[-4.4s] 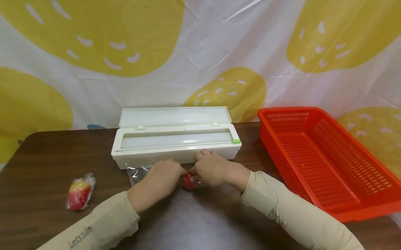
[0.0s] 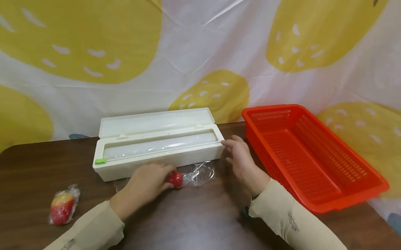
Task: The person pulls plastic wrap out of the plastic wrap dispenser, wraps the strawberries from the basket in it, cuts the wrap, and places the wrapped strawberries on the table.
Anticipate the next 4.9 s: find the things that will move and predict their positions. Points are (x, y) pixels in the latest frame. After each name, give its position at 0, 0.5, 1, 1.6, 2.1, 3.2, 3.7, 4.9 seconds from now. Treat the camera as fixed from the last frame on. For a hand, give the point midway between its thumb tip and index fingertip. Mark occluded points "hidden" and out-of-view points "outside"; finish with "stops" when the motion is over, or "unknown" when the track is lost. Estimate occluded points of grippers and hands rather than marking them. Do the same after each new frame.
red strawberry: (175, 180) (185, 205) (183, 207) (183, 210) (182, 208) (185, 208) (190, 216) (188, 198)
clear plastic wrap sheet: (180, 178) (180, 192) (179, 194) (181, 203) (182, 201) (188, 208) (191, 214) (189, 200)
left hand: (174, 176) (183, 196) (181, 204) (182, 202) (179, 204) (189, 206) (193, 210) (190, 193)
right hand: (222, 138) (188, 193) (184, 202) (183, 203) (182, 209) (185, 179) (189, 180) (179, 148)

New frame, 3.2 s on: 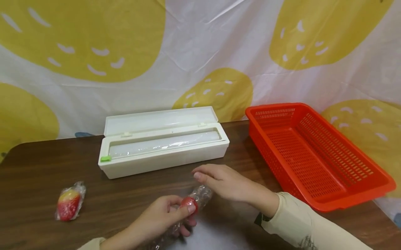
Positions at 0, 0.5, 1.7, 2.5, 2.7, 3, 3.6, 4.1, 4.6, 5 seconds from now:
red strawberry: (189, 206) (194, 214) (192, 195) (176, 183) (172, 179) (168, 179) (170, 181) (174, 191) (168, 186) (179, 198)
clear plastic wrap sheet: (192, 206) (195, 212) (192, 198) (177, 202) (168, 197) (166, 198) (170, 196) (174, 189) (168, 183) (177, 188)
left hand: (193, 204) (197, 208) (194, 190) (174, 178) (170, 173) (167, 172) (166, 172) (170, 185) (165, 181) (176, 193)
right hand: (189, 177) (193, 178) (183, 146) (177, 168) (172, 179) (168, 188) (165, 201) (176, 170) (174, 179) (173, 176)

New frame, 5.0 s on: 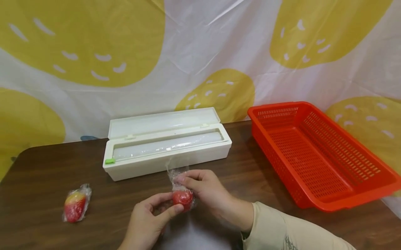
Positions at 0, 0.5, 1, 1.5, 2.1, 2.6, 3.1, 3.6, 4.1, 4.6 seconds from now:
red strawberry: (182, 199) (185, 205) (185, 209) (180, 208) (174, 206) (152, 202) (132, 198) (114, 195) (108, 200) (105, 203)
clear plastic wrap sheet: (180, 189) (183, 195) (185, 204) (180, 205) (174, 206) (153, 202) (133, 198) (115, 194) (109, 199) (106, 202)
left hand: (180, 193) (182, 200) (183, 202) (171, 193) (178, 194) (175, 201) (165, 197) (118, 190) (110, 196) (131, 163)
right hand: (176, 177) (172, 182) (175, 180) (169, 201) (173, 194) (169, 199) (160, 208) (165, 204) (167, 203) (201, 141)

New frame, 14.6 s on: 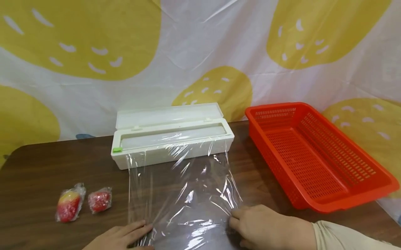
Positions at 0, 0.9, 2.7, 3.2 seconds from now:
left hand: (150, 242) (150, 248) (159, 247) (155, 247)
right hand: (232, 227) (242, 239) unknown

